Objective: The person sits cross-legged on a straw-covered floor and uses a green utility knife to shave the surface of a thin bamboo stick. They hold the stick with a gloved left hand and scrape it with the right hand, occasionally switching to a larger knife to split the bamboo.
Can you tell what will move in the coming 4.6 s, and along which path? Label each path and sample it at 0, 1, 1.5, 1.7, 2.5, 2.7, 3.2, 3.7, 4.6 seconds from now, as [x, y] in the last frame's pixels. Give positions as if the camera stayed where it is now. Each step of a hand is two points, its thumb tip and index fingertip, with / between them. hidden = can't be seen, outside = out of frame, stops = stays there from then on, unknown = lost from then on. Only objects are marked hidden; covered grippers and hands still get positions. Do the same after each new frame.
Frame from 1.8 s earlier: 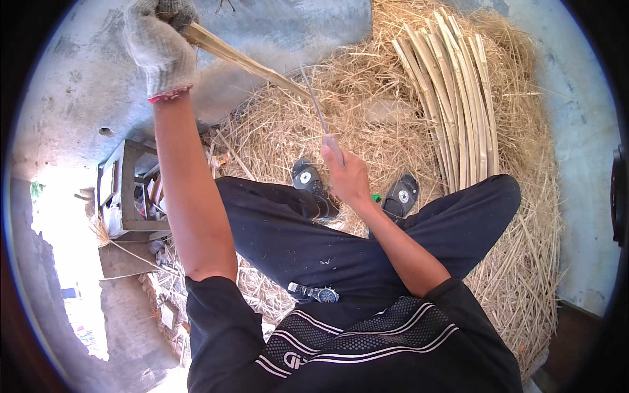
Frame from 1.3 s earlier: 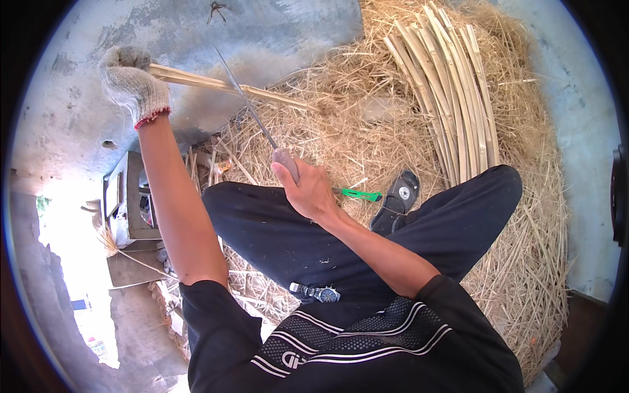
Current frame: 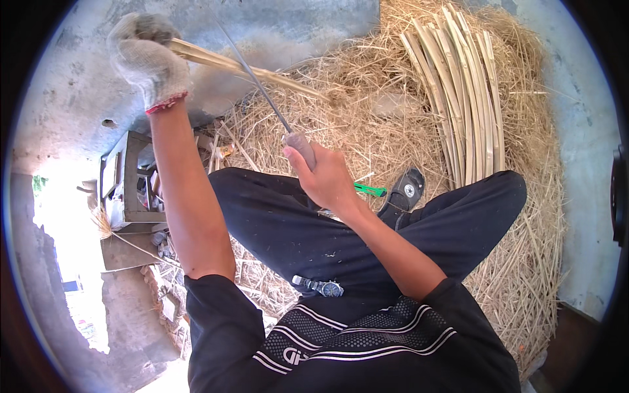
thin bamboo stick: [252, 72] [248, 79] [254, 77] [259, 73] [258, 78] [244, 82] [259, 136] [277, 148] [258, 150]
large machete-like knife: [275, 110] [314, 118] [343, 118] [339, 110] [380, 142] stops
green utility knife: [362, 188] [362, 188] [362, 188] [362, 188] [350, 182] [356, 176] [290, 187] [288, 201] [311, 178]
left hand: [138, 24]/[135, 47] [120, 39]/[136, 36] [123, 36]/[135, 39] [132, 25]/[140, 34] [161, 67]/[154, 59] [161, 79]/[145, 70] [224, 185]/[197, 164] [239, 208]/[224, 190] [230, 210]/[199, 191]
right hand: [296, 143]/[308, 166] [315, 139]/[324, 159] [344, 139]/[351, 160] [346, 136]/[356, 152] [364, 191]/[365, 188] [367, 188]/[370, 188] [304, 199]/[312, 186] [290, 196]/[299, 192] [317, 194]/[326, 196]

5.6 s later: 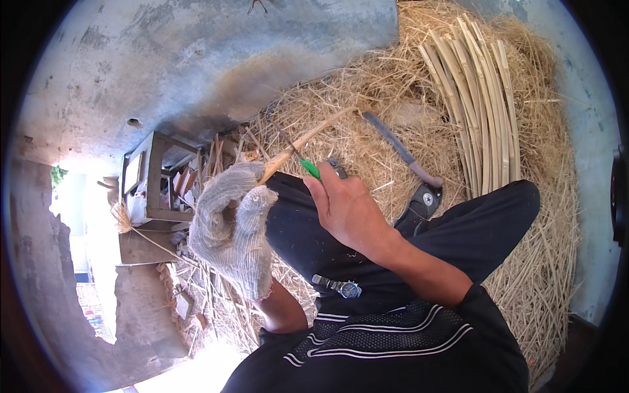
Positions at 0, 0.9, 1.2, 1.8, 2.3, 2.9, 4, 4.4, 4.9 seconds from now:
thin bamboo stick: [299, 143] [324, 139] [310, 144] [311, 138] [314, 143] [307, 141] [308, 138] [298, 143] [295, 138]
green utility knife: [307, 165] [336, 152] [290, 172] [333, 149] [299, 157] [325, 143] [294, 176] [295, 176] [310, 149]
left hand: [256, 186]/[241, 175] [266, 185]/[255, 174] [261, 198]/[244, 183] [239, 179]/[235, 169] [249, 180]/[242, 173] [239, 173]/[231, 165] [225, 209]/[225, 196] [238, 197]/[221, 184] [226, 196]/[217, 177]
right hand: [309, 186]/[322, 185] [325, 170]/[337, 168] [296, 187]/[307, 183] [324, 162]/[332, 161] [305, 162]/[314, 160] [323, 153]/[331, 154] [299, 189]/[305, 183] [299, 188]/[307, 184] [309, 163]/[317, 160]

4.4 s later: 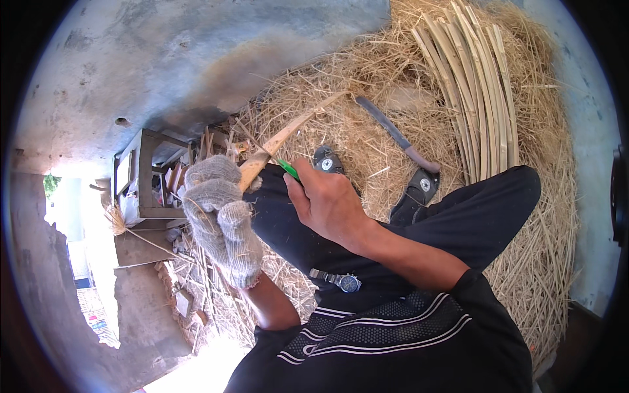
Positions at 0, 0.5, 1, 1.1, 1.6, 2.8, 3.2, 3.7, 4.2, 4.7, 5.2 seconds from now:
green utility knife: [286, 166] [301, 137] [300, 129] [326, 114] [283, 162] [274, 165] [314, 142] [317, 134] [307, 137] [319, 139] [281, 161]
left hand: [224, 194]/[207, 180] [211, 194]/[201, 173] [214, 194]/[210, 171] [223, 192]/[216, 173] [221, 185]/[226, 165] [229, 181]/[214, 163] [230, 176]/[218, 156] [237, 172]/[221, 154] [240, 181]/[216, 158] [228, 166]/[225, 148] [220, 170]/[204, 152]
right hand: [291, 179]/[299, 174] [300, 151]/[309, 148] [311, 137]/[319, 135] [324, 130]/[331, 129] [281, 177]/[291, 171] [281, 172]/[293, 170] [313, 156]/[322, 154] [318, 144]/[325, 142] [310, 151]/[316, 151] [315, 154]/[323, 154] [290, 162]/[297, 156]

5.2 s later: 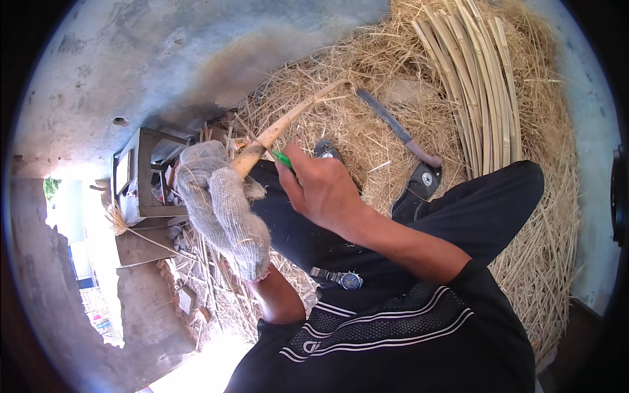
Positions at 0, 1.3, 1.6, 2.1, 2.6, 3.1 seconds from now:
green utility knife: [280, 157] [304, 126] [295, 139] [319, 120] [298, 137] [304, 124]
left hand: [216, 169]/[199, 151] [219, 171]/[213, 149] [223, 177]/[220, 156] [194, 158]/[202, 142] [206, 160]/[211, 144] [206, 154]/[214, 139]
right hand: [289, 159]/[296, 152] [304, 143]/[313, 140] [298, 146]/[305, 142] [313, 126]/[319, 122] [301, 144]/[307, 139] [302, 143]/[310, 138]

